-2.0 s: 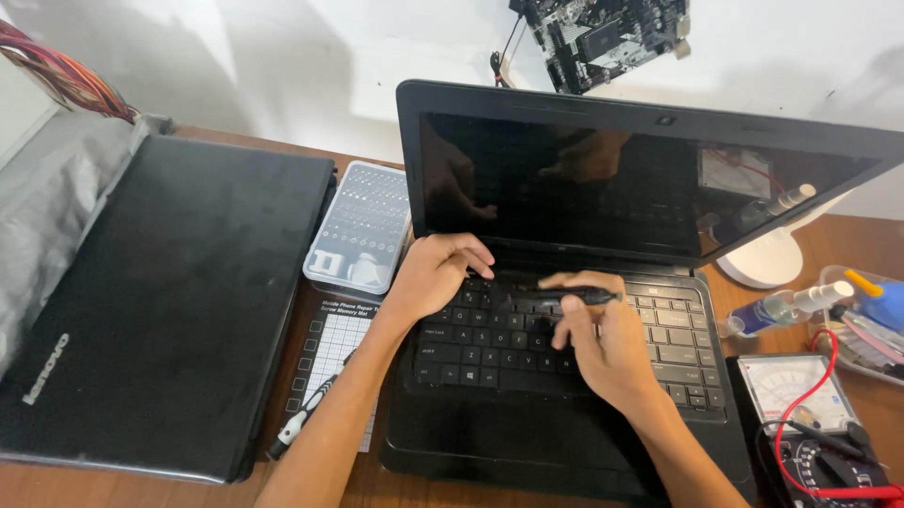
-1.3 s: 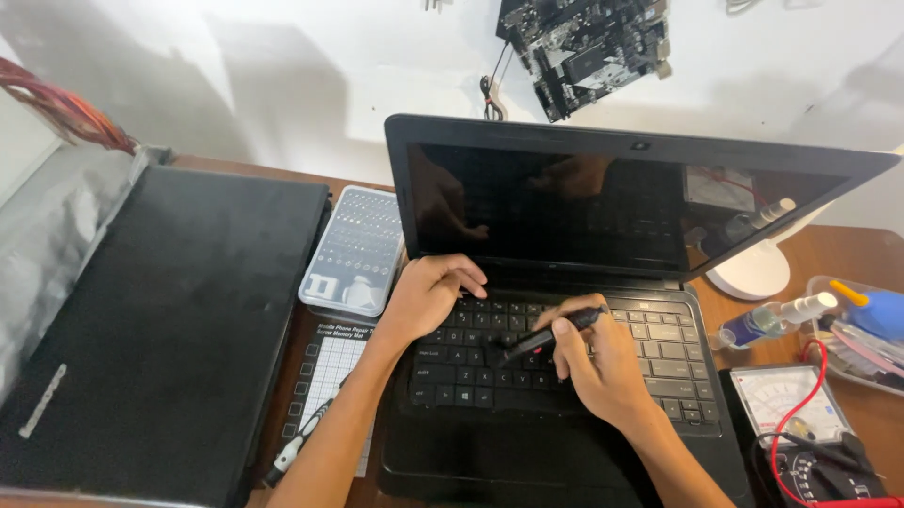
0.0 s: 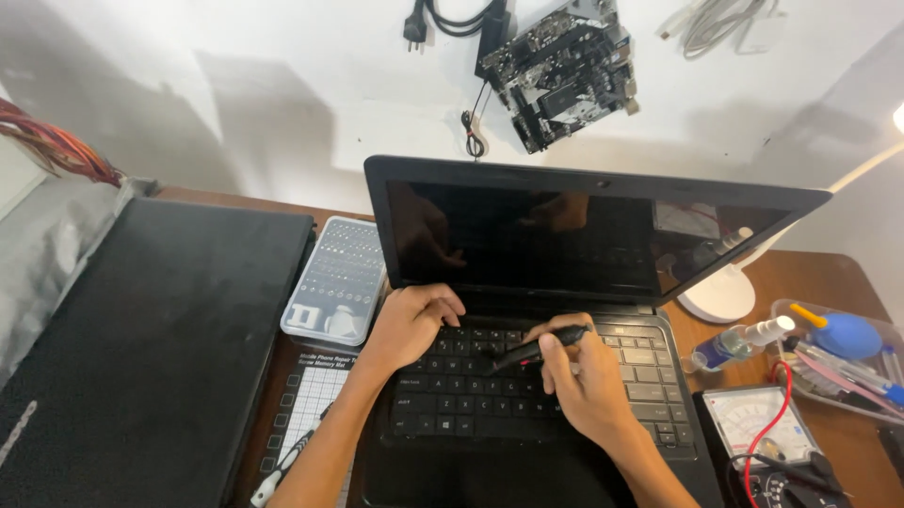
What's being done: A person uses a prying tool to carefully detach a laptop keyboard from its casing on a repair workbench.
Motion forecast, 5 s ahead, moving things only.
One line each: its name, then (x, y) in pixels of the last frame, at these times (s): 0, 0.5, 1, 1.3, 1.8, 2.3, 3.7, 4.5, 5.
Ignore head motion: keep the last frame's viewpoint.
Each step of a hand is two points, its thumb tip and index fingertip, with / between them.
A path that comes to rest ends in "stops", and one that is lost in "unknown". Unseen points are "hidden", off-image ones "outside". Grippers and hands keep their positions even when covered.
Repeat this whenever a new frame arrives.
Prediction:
black pen-shaped cleaning brush: (534, 349) (527, 335) (541, 328) (537, 334) (544, 348) (550, 339) (507, 367) (493, 359) (485, 364)
right hand: (547, 337)/(542, 338) (542, 339)/(537, 325) (554, 328)/(551, 317) (550, 329)/(545, 321) (522, 354)/(542, 333) (533, 338)/(560, 318) (509, 381)/(493, 354) (503, 377)/(490, 344) (505, 373)/(490, 349)

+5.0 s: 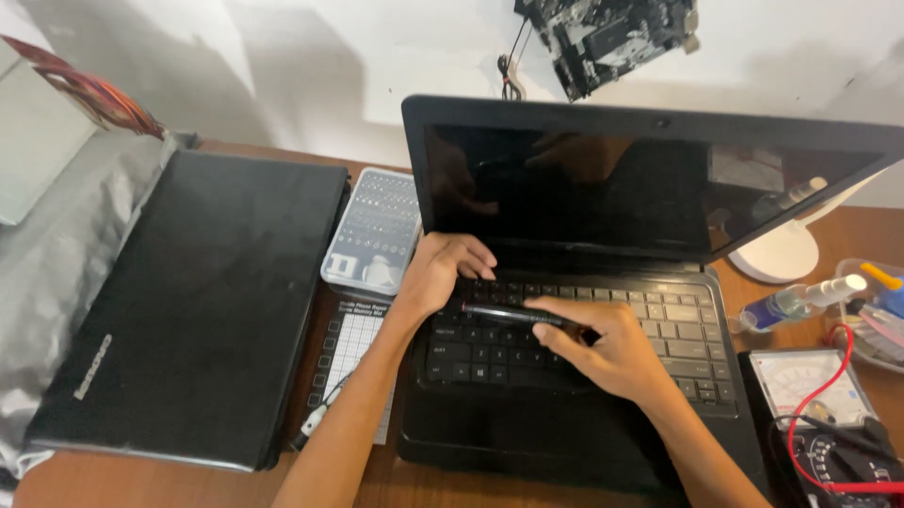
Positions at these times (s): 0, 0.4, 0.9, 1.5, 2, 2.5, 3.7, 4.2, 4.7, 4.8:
black pen-shaped cleaning brush: (520, 316) (518, 315) (528, 334) (530, 338) (510, 328) (555, 305) (573, 309) (551, 321) (579, 306) (585, 311)
left hand: (465, 254)/(498, 266) (464, 255)/(500, 267) (466, 256)/(501, 265) (469, 257)/(503, 264) (472, 257)/(501, 267) (476, 261)/(500, 270) (494, 273)/(507, 282) (500, 275)/(507, 280) stops
right hand: (540, 325)/(525, 302) (535, 333)/(523, 304) (550, 341)/(536, 318) (548, 320)/(530, 314) (533, 335)/(518, 320) (583, 289)/(571, 283) (538, 332)/(570, 289) (531, 337)/(545, 309) (554, 313)/(568, 294) (561, 313)/(573, 295)

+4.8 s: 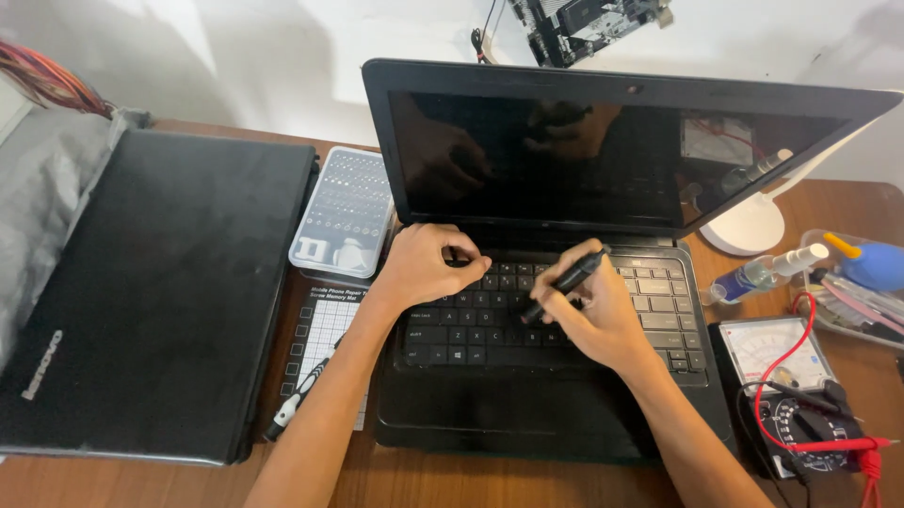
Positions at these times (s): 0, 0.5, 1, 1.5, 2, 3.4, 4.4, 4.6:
black pen-shaped cleaning brush: (562, 286) (571, 273) (582, 276) (573, 278) (569, 289) (635, 262) (631, 285) (625, 286)
right hand: (538, 289)/(551, 270) (552, 269)/(568, 259) (563, 266)/(578, 265) (552, 280)/(563, 272) (545, 289)/(557, 289) (614, 243)/(624, 277) (603, 281)/(606, 292) (589, 266)/(601, 300)

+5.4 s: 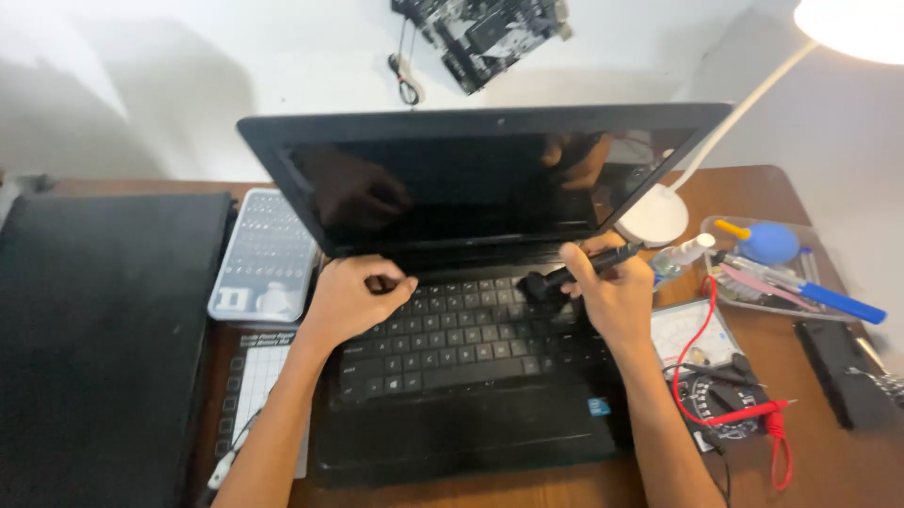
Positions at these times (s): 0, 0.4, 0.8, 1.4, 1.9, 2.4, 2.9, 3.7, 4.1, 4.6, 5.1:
black pen-shaped cleaning brush: (582, 268) (599, 281) (628, 279) (611, 283) (504, 316) (415, 303) (414, 339) (410, 309) (412, 311) (416, 313) (404, 335)
left hand: (411, 282)/(405, 291) (415, 280)/(406, 293) (414, 281)/(405, 292) (414, 282)/(405, 293) (363, 236)/(406, 279) (354, 247)/(404, 257) (358, 243)/(405, 260) (391, 249)/(403, 275) (389, 245)/(404, 267) stops
right hand: (568, 247)/(577, 259) (592, 249)/(587, 275) (615, 247)/(609, 272) (591, 266)/(602, 305) (497, 333)/(478, 310) (407, 319)/(404, 298) (417, 342)/(407, 327) (419, 310)/(413, 302) (422, 312)/(412, 307) (428, 309)/(419, 308) (409, 329)/(408, 332)

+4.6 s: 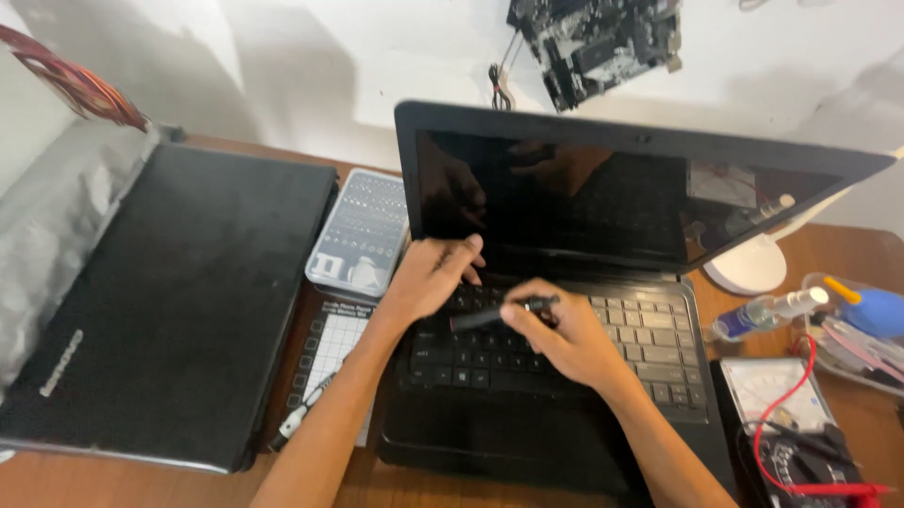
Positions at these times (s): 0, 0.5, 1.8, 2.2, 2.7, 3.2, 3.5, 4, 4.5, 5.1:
black pen-shaped cleaning brush: (497, 315) (483, 334) (510, 342) (505, 326) (517, 321) (516, 304) (523, 314) (518, 323) (521, 322) (522, 300)
left hand: (478, 239)/(490, 266) (480, 241)/(488, 265) (475, 235)/(488, 266) (477, 238)/(488, 262) (474, 235)/(487, 263) (460, 227)/(488, 266) stops
right hand: (511, 313)/(501, 310) (491, 329)/(486, 332) (510, 323)/(516, 339) (502, 316)/(492, 308) (519, 302)/(513, 316) (511, 301)/(505, 307) (523, 293)/(518, 312) (520, 296)/(515, 315) (520, 301)/(516, 313) (531, 286)/(525, 291)

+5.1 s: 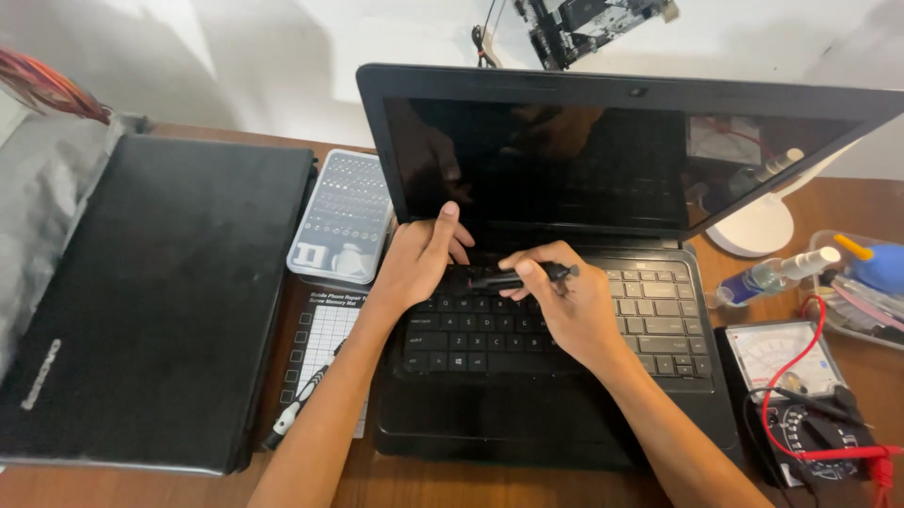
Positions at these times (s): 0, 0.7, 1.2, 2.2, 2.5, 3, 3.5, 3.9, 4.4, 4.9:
black pen-shaped cleaning brush: (514, 278) (532, 288) (537, 278) (550, 295) (538, 304) (545, 302) (538, 308) (523, 331) (518, 331) (542, 303)
left hand: (448, 204)/(475, 246) (466, 219)/(476, 252) (485, 256)/(491, 256) stops
right hand: (522, 262)/(517, 269) (545, 256)/(534, 273) (502, 275)/(522, 271) (514, 270)/(514, 299) (506, 295)/(494, 287) (513, 286)/(521, 309) (493, 305)/(502, 319) (487, 347)/(485, 336) (487, 350)/(485, 339) (500, 306)/(510, 298)

